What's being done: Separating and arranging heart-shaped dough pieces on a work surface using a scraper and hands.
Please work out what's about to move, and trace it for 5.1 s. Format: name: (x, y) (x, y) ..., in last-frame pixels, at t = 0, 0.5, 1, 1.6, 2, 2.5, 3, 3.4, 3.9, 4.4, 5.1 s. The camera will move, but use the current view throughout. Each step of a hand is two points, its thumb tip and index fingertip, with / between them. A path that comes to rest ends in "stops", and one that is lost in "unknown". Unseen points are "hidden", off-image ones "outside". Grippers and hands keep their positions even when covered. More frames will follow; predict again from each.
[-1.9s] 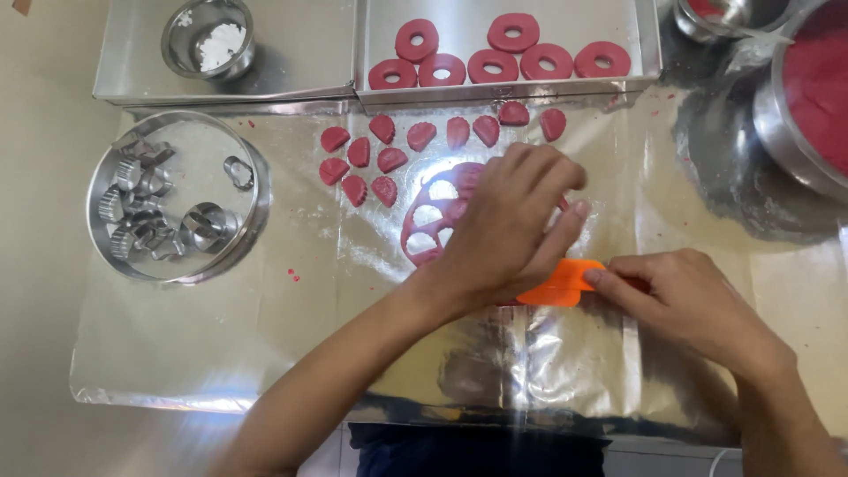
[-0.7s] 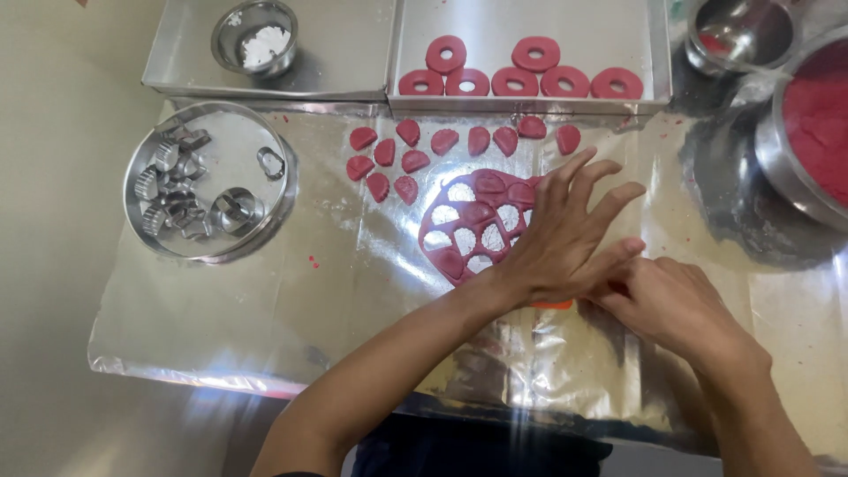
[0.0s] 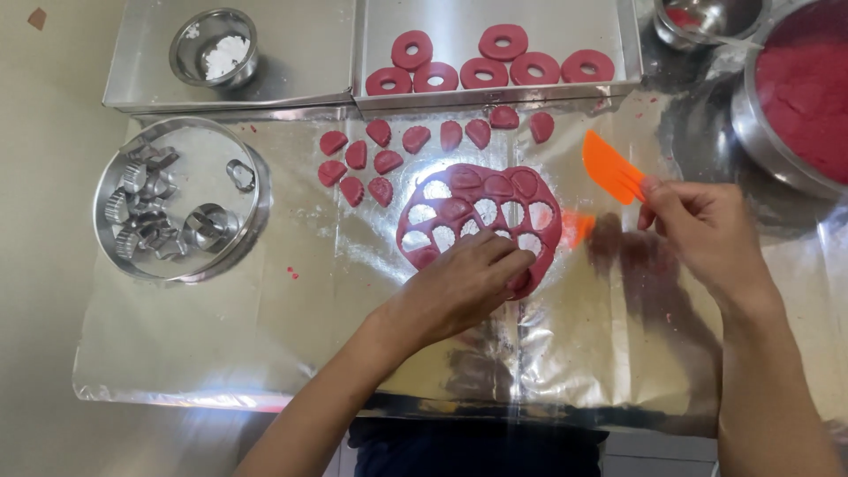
orange plastic spatula: (636, 186) (643, 185) (626, 184) (632, 128) (655, 109) (661, 119) (729, 195) (700, 180) (701, 194) stops
small fluted metal cookie cutter: hidden hidden hidden (598, 161) (637, 139) (634, 146) stops
red dough sheet with cut-out holes: (480, 223) (480, 223) (480, 223) (480, 223) (480, 223) (480, 223) (480, 223) (480, 223) (480, 223) (436, 230) (429, 252)
left hand: (498, 279)/(523, 266) (497, 277)/(501, 272) (505, 277)/(510, 239) (498, 146)/(516, 122) (399, 199)/(431, 179) (388, 231)/(422, 205) (426, 191)/(424, 183) (418, 195)/(422, 177) (425, 187)/(435, 161) (422, 198)/(424, 172) (414, 222)/(411, 211)
right hand: (648, 182)/(649, 234) (653, 182)/(648, 233) (636, 196)/(621, 239) (617, 157)/(607, 151) (650, 130)/(651, 126) (658, 139)/(687, 152) (718, 221)/(756, 216) (699, 207)/(743, 209) (505, 187)/(485, 157) (487, 165)/(476, 159) (492, 203)/(493, 197)

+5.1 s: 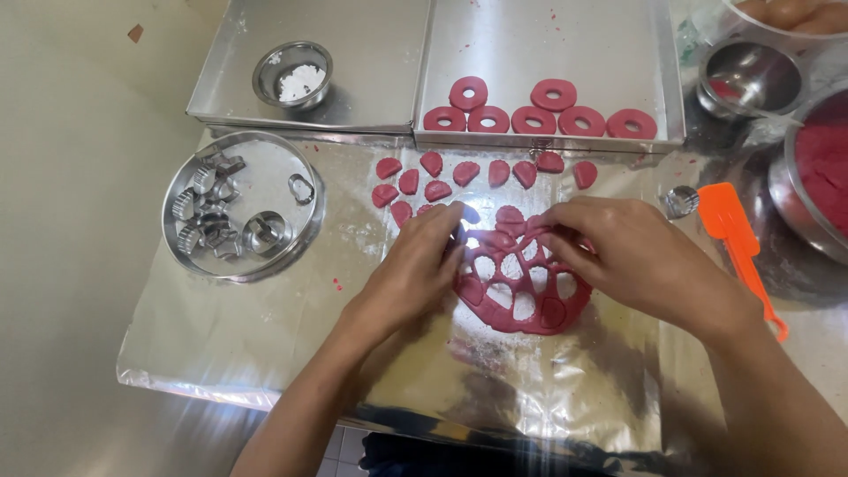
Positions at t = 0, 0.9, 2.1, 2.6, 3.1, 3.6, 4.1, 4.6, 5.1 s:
red dough sheet with cut-out holes: (522, 274) (513, 272) (518, 276) (523, 263) (530, 254) (529, 273) (534, 275) stops
red half-round dough piece: (509, 217) (509, 217) (509, 217) (509, 217) (509, 217) (509, 217) (509, 217) (518, 202) (528, 185)
left hand: (464, 248)/(464, 238) (473, 260)/(476, 243) (467, 252)/(486, 232) (441, 313)/(453, 280) (458, 295)/(475, 278) (463, 278)/(472, 272) (470, 247)/(478, 231) (510, 217)/(530, 198) (531, 195)/(543, 185)
right hand: (542, 239)/(541, 234) (521, 276)/(533, 258) (525, 285)/(529, 267) (505, 303)/(502, 286) (498, 314)/(494, 290) (546, 258)/(547, 237) (540, 224)/(541, 216) (542, 232)/(545, 220) (552, 219)/(554, 211)

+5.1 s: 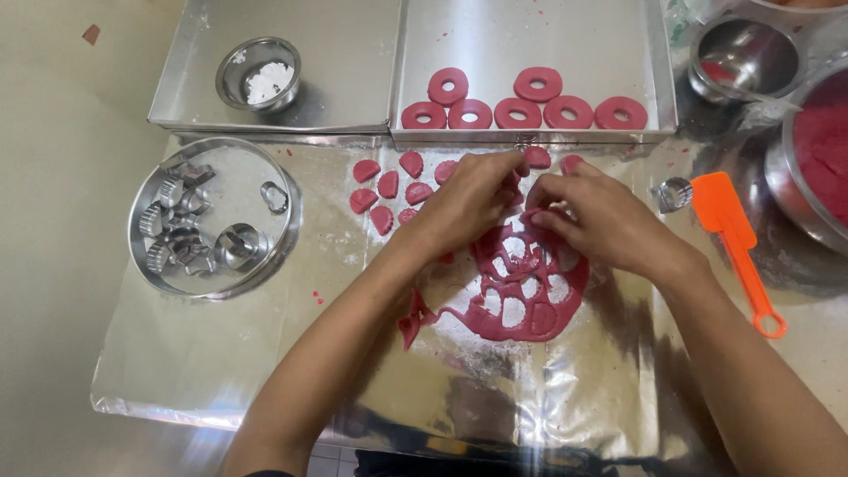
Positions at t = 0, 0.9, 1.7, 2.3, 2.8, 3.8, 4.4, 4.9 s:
red dough sheet with cut-out holes: (526, 278) (537, 278) (541, 286) (538, 287) (527, 288) (519, 288) (527, 299) (523, 300)
red half-round dough piece: (511, 186) (496, 197) stops
left hand: (515, 196)/(527, 184) (508, 238)/(536, 212) (530, 226)/(553, 205) (529, 239)/(550, 222) (514, 239)/(541, 223) (498, 233)/(515, 225) (499, 278)/(537, 265) (492, 282)/(538, 240)
right hand: (537, 220)/(540, 211) (581, 246)/(582, 234) (573, 244)/(577, 231) (576, 257)/(569, 245) (570, 273)/(566, 259) (561, 278)/(552, 252) (565, 285)/(557, 267) (552, 288)/(549, 268)

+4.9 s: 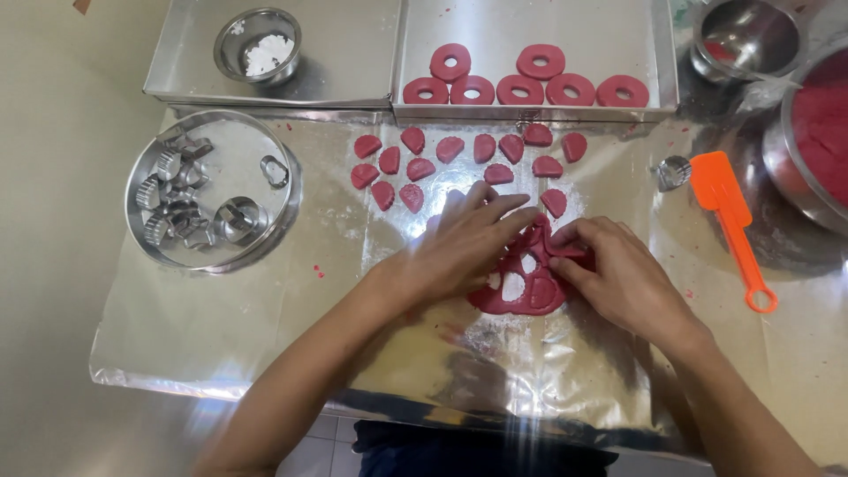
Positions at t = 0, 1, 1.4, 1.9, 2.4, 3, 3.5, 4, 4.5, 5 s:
red dough sheet with cut-out holes: (523, 274) (533, 288) (521, 316) (503, 318) (505, 304) (488, 290) (481, 287) (483, 292) (487, 287) (483, 319)
left hand: (493, 257)/(540, 215) (532, 245)/(531, 244) (517, 270)/(515, 276) (473, 319)/(496, 304) (501, 261)/(483, 217) (453, 222)/(471, 191) (471, 210)/(481, 199) (449, 293)/(468, 256) (467, 309)/(483, 259) (458, 341)/(484, 297)
right hand: (552, 263)/(549, 243) (573, 295)/(597, 311) (532, 365)/(528, 345) (512, 384)/(509, 342) (516, 245)/(515, 231) (488, 254)/(515, 236) (487, 255)/(500, 246) (498, 282)/(494, 266) (509, 275)/(498, 245) (512, 325)/(502, 308)

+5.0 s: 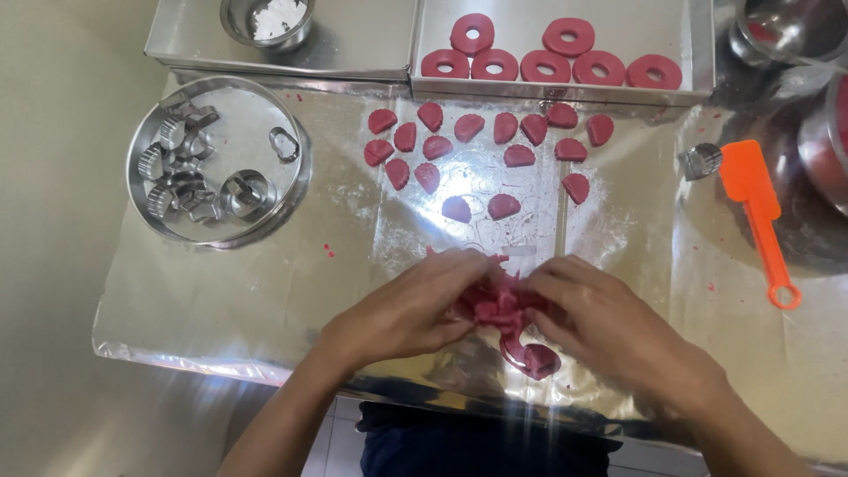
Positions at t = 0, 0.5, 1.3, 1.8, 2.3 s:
red dough sheet with cut-out holes: (501, 307) (484, 317) (517, 305) (504, 286) (458, 292)
left hand: (475, 329)/(504, 285) (452, 312)/(464, 266) (551, 367)/(523, 262) (521, 292)/(510, 284) (481, 331)/(483, 247)
right hand: (530, 314)/(518, 297) (507, 353)/(510, 280) (561, 257)/(561, 246) (559, 286)/(554, 286) (532, 299)/(521, 281)

